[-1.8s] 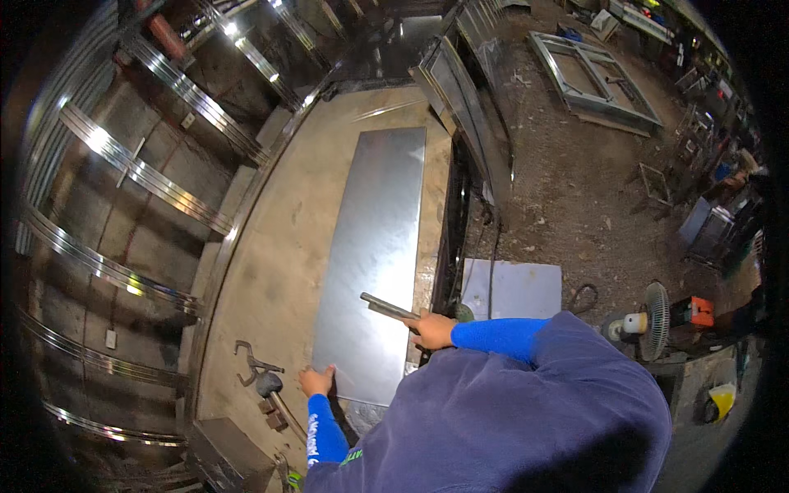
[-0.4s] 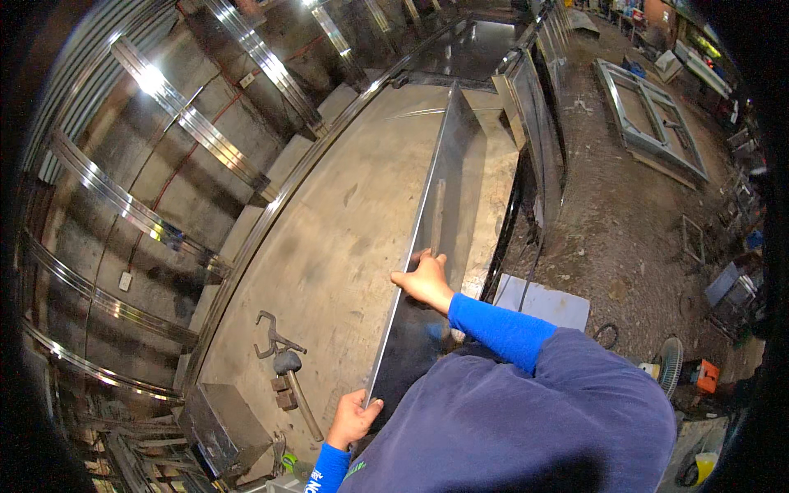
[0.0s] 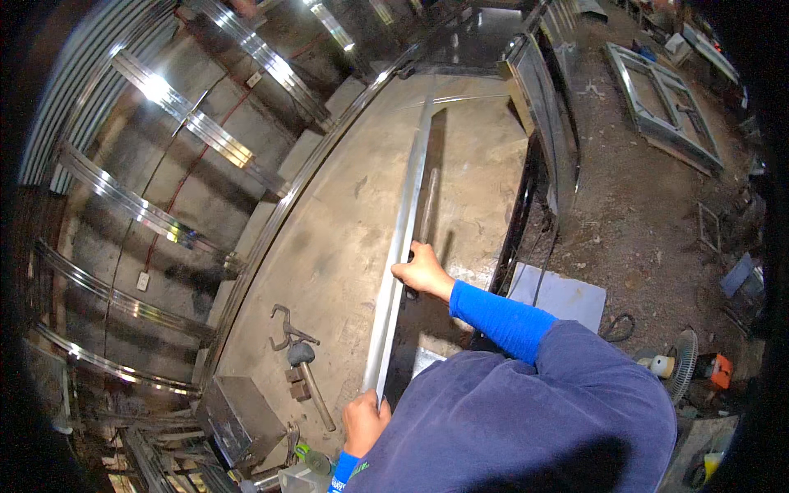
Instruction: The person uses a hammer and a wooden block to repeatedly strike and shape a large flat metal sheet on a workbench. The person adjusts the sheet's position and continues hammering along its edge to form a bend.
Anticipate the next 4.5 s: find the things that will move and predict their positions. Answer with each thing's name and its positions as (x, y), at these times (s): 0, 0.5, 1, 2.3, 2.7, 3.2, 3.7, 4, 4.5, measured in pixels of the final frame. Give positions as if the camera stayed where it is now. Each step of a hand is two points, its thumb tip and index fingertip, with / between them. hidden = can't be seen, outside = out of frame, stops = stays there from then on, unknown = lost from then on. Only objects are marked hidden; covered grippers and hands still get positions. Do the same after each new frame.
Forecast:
long flat metal sheet: (406, 234) (415, 263) (436, 251) (433, 260) (433, 260) (430, 277) (450, 254) stops
ball-peen hammer: (428, 216) (491, 262) (544, 319) (603, 363) (601, 379) (576, 365) hidden hidden hidden
left hand: (385, 401)/(375, 405) (428, 397)/(421, 399) (474, 362)/(464, 366) (474, 398)/(459, 389) (477, 418)/(470, 412) (473, 376)/(460, 367) (503, 353)/(499, 353) (440, 311)/(428, 301) (315, 368)/(294, 375)
right hand: (394, 266)/(401, 256) (489, 300)/(487, 298) (549, 316)/(540, 290) (609, 344)/(603, 345) (594, 359)/(597, 363) (579, 376)/(585, 376) (570, 383)/(579, 384) (564, 391)/(575, 390) (563, 394)/(575, 393)

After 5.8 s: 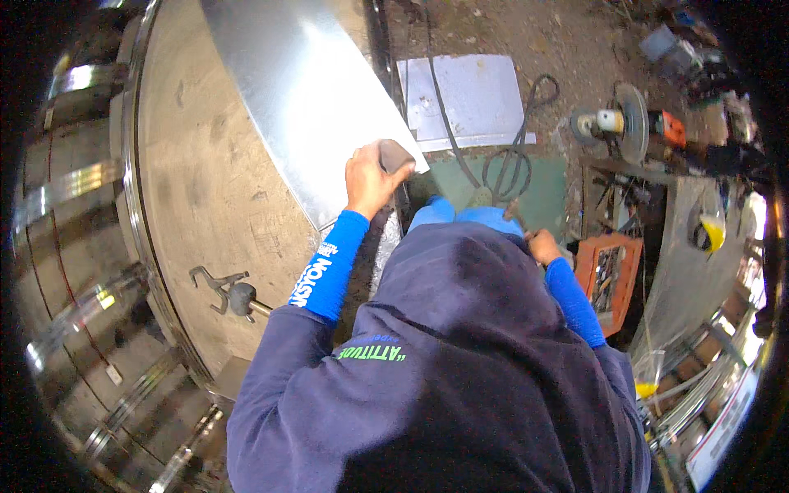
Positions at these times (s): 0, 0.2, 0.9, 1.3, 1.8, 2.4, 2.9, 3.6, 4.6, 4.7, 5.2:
ball-peen hammer: (518, 222) (523, 232) (515, 250) (504, 257) (500, 266) (527, 260) (509, 250) (479, 206) (459, 194) (449, 195) (515, 195)
brown slotted block: (392, 157) (374, 147) (402, 146) (409, 155) (414, 156) (409, 143) (389, 154) (421, 156) (442, 147) stops
left hand: (411, 165)/(380, 142) (382, 133)/(353, 143) (397, 160)/(351, 132) (390, 187)/(358, 130) (384, 185)/(359, 132) (388, 148)/(366, 128) (366, 193)/(343, 156) (372, 143)/(354, 120) (398, 174)/(370, 128) (396, 173)/(369, 132) (396, 168)/(373, 136)
right hand: (527, 233)/(532, 239) (526, 239)/(528, 247) (514, 258)/(516, 265) (503, 268)/(506, 272) (498, 277)/(500, 282) (523, 272)/(524, 275) (509, 258)/(508, 264) (477, 209)/(471, 210) (457, 202)/(452, 207) (448, 206)/(447, 213) (518, 188)/(509, 188)

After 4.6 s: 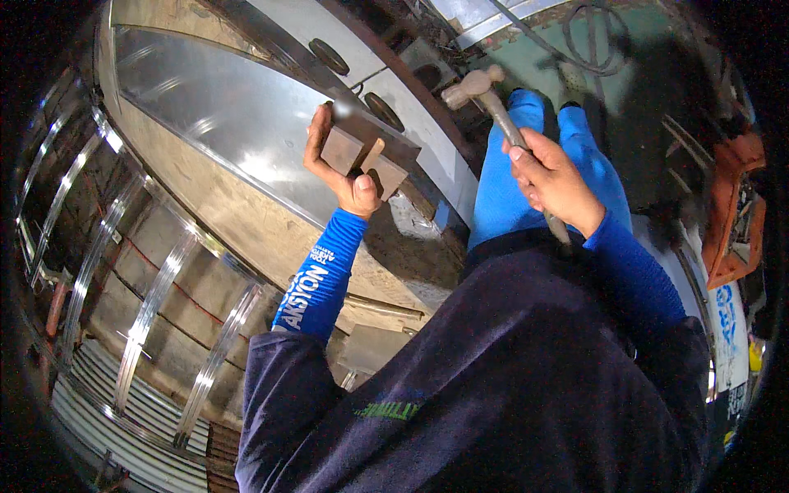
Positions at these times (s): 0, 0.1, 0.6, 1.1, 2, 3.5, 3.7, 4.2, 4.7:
ball-peen hammer: (512, 136) (497, 142) (618, 102) (552, 123) (561, 125) (460, 168) (542, 112) (535, 105) (472, 137)
left hand: (371, 181)/(315, 122) (370, 178)/(320, 125) (365, 173)/(325, 131) (363, 172)/(323, 134) (354, 172)/(327, 139) (356, 179)/(330, 144) stops
right hand: (510, 152)/(507, 161) (498, 163)/(500, 173) (620, 89)/(606, 88) (546, 124)/(543, 138) (549, 120)/(546, 135) (456, 196)/(467, 204) (529, 102)/(537, 124) (525, 94)/(530, 117) (467, 157)/(475, 163)

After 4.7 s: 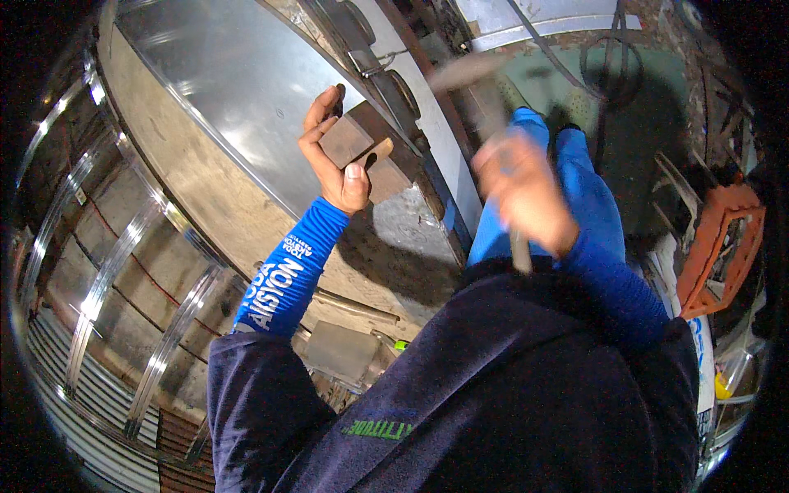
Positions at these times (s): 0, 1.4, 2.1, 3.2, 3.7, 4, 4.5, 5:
long flat metal sheet: (237, 86) (237, 86) (237, 86) (237, 86) (237, 86) (237, 86) (237, 86) (221, 71)
ball-peen hammer: (493, 136) (487, 126) (446, 142) (518, 124) (473, 160) (477, 164) (526, 157) (430, 100)
brown slotted block: (367, 153) (366, 157) (366, 157) (365, 153) (365, 151) (367, 149) (365, 142) (361, 134)
left hand: (359, 163)/(331, 119) (358, 165)/(331, 125) (357, 164)/(333, 123) (354, 160)/(329, 116) (352, 154)/(331, 114) (351, 155)/(330, 112) (350, 148)/(328, 106) (360, 137)/(327, 93)
right hand: (485, 156)/(490, 164) (474, 136)/(483, 149) (441, 166)/(449, 173) (518, 110)/(507, 143) (485, 166)/(491, 197) (491, 166)/(497, 200) (496, 160)/(512, 179) (396, 117)/(425, 112)

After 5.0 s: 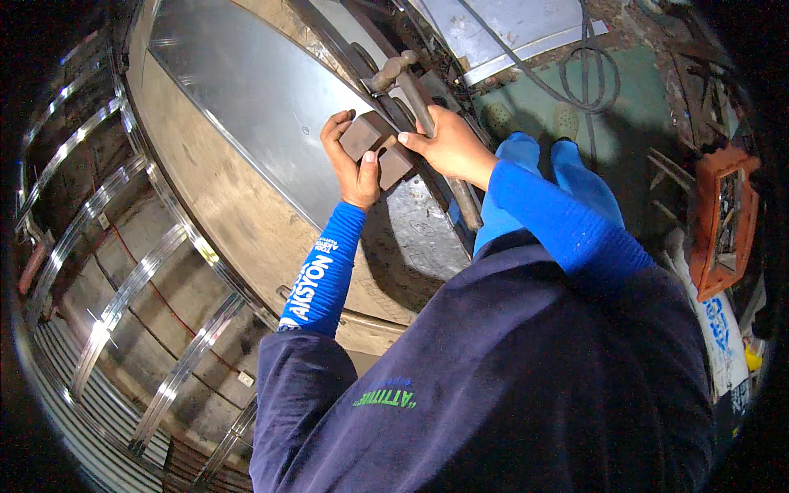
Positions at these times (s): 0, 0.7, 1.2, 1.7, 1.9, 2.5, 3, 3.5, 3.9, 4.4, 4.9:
long flat metal sheet: (265, 99) (279, 79) (289, 79) (289, 86) (288, 93) (289, 108) stops
ball-peen hammer: (425, 123) (465, 114) (473, 112) (464, 130) (474, 133) (506, 124) (525, 102) (527, 108) (527, 104) (458, 144) (461, 136)
brown slotted block: (376, 149) (419, 151) (400, 124) (370, 118) (372, 126) (378, 135) (378, 143) (377, 146) stops
left hand: (377, 149)/(349, 119) (419, 155)/(393, 128) (391, 128)/(366, 102) (401, 158)/(321, 99) (408, 155)/(326, 102) (412, 170)/(340, 109) (409, 176)/(338, 119) (407, 177)/(340, 122) (406, 174)/(339, 123) (411, 179)/(342, 122) (412, 182)/(341, 123)
right hand: (401, 138)/(423, 133) (441, 141)/(465, 133) (445, 142)/(471, 132) (445, 165)/(462, 147) (453, 163)/(467, 149) (495, 120)/(494, 127) (513, 104)/(510, 119) (511, 106)/(510, 116) (505, 105)/(510, 119) (473, 132)/(480, 144) (459, 137)/(464, 145)

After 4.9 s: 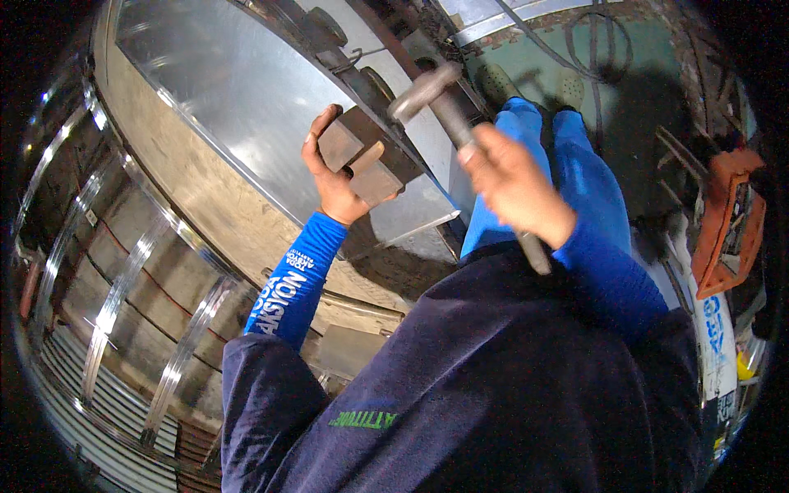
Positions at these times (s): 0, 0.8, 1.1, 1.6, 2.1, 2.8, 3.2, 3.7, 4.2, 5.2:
ball-peen hammer: (469, 145) (479, 128) (445, 149) (461, 126) (516, 114) (476, 137) (486, 144) (545, 141) (540, 163) (460, 146)
brown slotted block: (362, 157) (363, 154) (362, 158) (363, 159) (362, 157) (362, 155) (362, 155) (360, 157) (360, 154) (364, 140)
left hand: (406, 189)/(313, 131) (409, 190)/(308, 130) (411, 189)/(313, 124) (409, 193)/(310, 132) (408, 192)/(311, 128) (406, 183)/(310, 127) (406, 183)/(309, 127) (405, 188)/(307, 130) (406, 184)/(306, 127) (396, 165)/(311, 117)
right hand: (466, 148)/(472, 157) (465, 123)/(475, 139) (451, 122)/(464, 131) (452, 123)/(462, 139) (491, 105)/(497, 123) (466, 138)/(477, 154) (473, 156)/(485, 161) (520, 137)/(525, 154) (508, 159)/(510, 169) (445, 185)/(458, 163)

